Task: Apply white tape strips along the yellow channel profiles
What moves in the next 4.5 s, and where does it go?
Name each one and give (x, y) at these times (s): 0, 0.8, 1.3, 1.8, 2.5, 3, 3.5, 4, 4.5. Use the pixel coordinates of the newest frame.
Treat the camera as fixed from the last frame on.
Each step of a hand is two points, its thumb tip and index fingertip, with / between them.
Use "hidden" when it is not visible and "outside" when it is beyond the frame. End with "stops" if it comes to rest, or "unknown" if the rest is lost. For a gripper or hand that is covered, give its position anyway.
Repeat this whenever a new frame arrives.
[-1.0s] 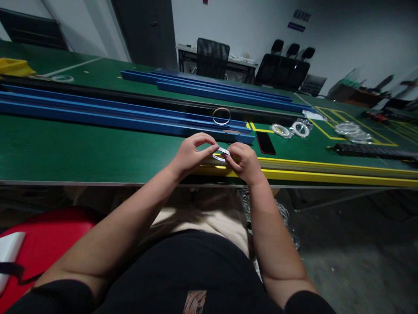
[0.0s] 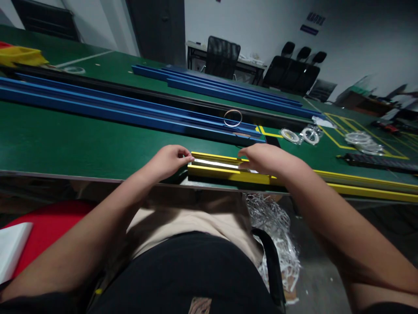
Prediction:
long yellow channel profile: (340, 185) (332, 181) (343, 184) (347, 186) (330, 186) (313, 182) (308, 180) (281, 180) (254, 177)
thin white tape roll: (251, 167) hidden hidden hidden hidden hidden hidden (279, 172) hidden
left hand: (195, 159)/(191, 161) (191, 160)/(189, 163) (200, 163)/(203, 160) unknown
right hand: (241, 167)/(241, 159) (240, 165)/(239, 164) (237, 168)/(238, 161) (239, 166)/(240, 162) (248, 168)/(256, 166) (249, 168)/(251, 165) unknown

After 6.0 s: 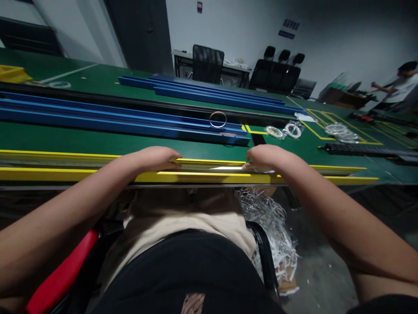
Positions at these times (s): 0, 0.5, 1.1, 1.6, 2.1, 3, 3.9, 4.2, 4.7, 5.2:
long yellow channel profile: (180, 170) (175, 171) (161, 170) (108, 163) (92, 162) (111, 164) (54, 165) (57, 165) (78, 167) (61, 161)
left hand: (180, 167)/(178, 165) (208, 170)/(205, 166) (230, 169)/(228, 166) (179, 164)/(176, 162) (176, 164)/(173, 160) (237, 166)/(235, 164) (186, 168)/(182, 167) (200, 169)/(198, 165) (231, 169)/(230, 167) (191, 164)/(189, 162)
right hand: (243, 168)/(251, 163) (242, 169)/(246, 165) (252, 165)/(249, 163) (253, 164)/(258, 161) (248, 166)/(257, 161) (247, 166)/(255, 162) (241, 170)/(247, 165) (242, 171)/(251, 166) (243, 171)/(249, 166) (258, 164)/(258, 162)

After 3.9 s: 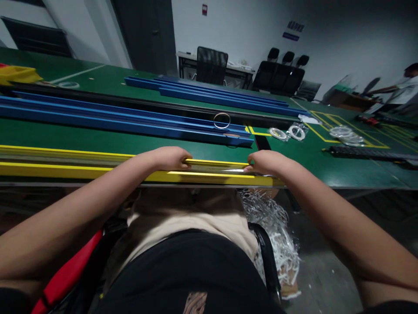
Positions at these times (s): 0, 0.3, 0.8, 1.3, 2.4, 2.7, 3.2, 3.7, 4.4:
long yellow channel profile: (65, 162) (69, 162) (89, 165) (71, 159) (76, 160) (79, 159) (82, 159) (61, 155) (61, 155)
thin white tape roll: hidden hidden hidden (272, 164) hidden hidden (258, 161) (240, 148) (218, 120)
left hand: (191, 168)/(186, 167) (205, 169)/(202, 166) (234, 170)/(234, 168) (195, 164)/(193, 162) (221, 166)/(218, 162) (227, 167)/(226, 163) (240, 168)/(235, 163) (234, 151)/(237, 150) (224, 126)/(218, 132)
right hand: (245, 171)/(251, 166) (245, 172)/(254, 167) (247, 172)/(253, 167) (262, 165)/(262, 164) (251, 168)/(244, 166) (249, 168)/(240, 164) (257, 149)/(251, 148) (248, 144)/(245, 140) (241, 142)/(239, 134)

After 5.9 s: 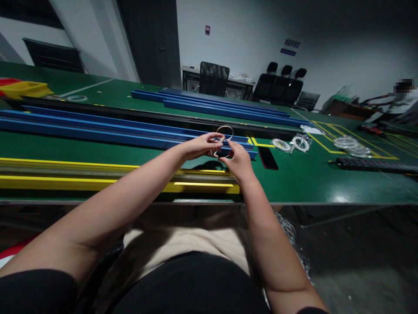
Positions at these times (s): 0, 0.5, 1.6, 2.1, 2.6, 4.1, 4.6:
thin white tape roll: (217, 147) (217, 147) (220, 147) (211, 147) (211, 139) (218, 138) (217, 134)
empty cardboard tape ring: (225, 150) (225, 150) (226, 148) (212, 148) (213, 140) (216, 138) (216, 134)
empty cardboard tape ring: (225, 133) (225, 133) (225, 133) (225, 134) (236, 134) (222, 139) (220, 134)
left hand: (223, 146)/(226, 138) (223, 148)/(228, 137) (224, 144)/(225, 143) (215, 144)/(213, 142) (216, 132)/(211, 133) (217, 154)/(221, 128) (220, 138)/(218, 133)
right hand: (221, 158)/(224, 139) (221, 158)/(224, 140) (221, 159)/(225, 138) (229, 133)/(228, 125) (233, 126)/(237, 134) (227, 129)/(222, 129) (221, 133)/(223, 124)

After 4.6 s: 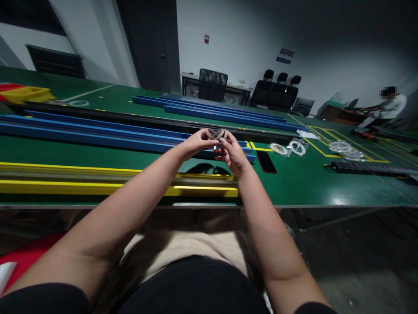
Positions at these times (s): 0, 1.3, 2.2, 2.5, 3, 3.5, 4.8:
left hand: (220, 143)/(218, 138) (219, 155)/(219, 142) (218, 145)/(219, 137) (217, 145)/(219, 138) (218, 138)/(215, 133) (219, 138)/(217, 134) (219, 142)/(216, 133)
right hand: (221, 139)/(222, 130) (215, 146)/(217, 140) (219, 144)/(222, 134) (218, 144)/(222, 135) (220, 139)/(222, 135) (226, 136)/(226, 134) (223, 141)/(226, 142)

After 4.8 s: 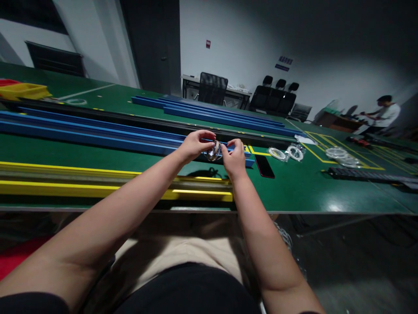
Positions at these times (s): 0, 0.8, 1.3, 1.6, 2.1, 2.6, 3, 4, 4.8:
thin white tape roll: (214, 151) (214, 151) (219, 141) (216, 141) (216, 144) (217, 147) (215, 148) (216, 147) (219, 170)
empty cardboard tape ring: (213, 151) (213, 152) (218, 141) (215, 141) (216, 144) (216, 147) (214, 148) (215, 147) (219, 171)
empty cardboard tape ring: (216, 151) (216, 151) (221, 141) (218, 141) (218, 144) (218, 147) (217, 148) (217, 147) (220, 171)
left hand: (217, 146)/(215, 137) (217, 148)/(216, 136) (213, 135)/(209, 133) (218, 139)/(217, 136) (218, 147)/(216, 137) (217, 141)/(214, 141) (218, 140)/(219, 138) (217, 138)/(219, 134) (219, 168)/(221, 159)
right hand: (221, 145)/(225, 146) (214, 150)/(218, 153) (217, 149)/(217, 150) (215, 151)/(214, 151) (227, 144)/(223, 138) (225, 142)/(221, 135) (218, 147)/(215, 141) (221, 144)/(219, 140) (230, 147)/(227, 145)

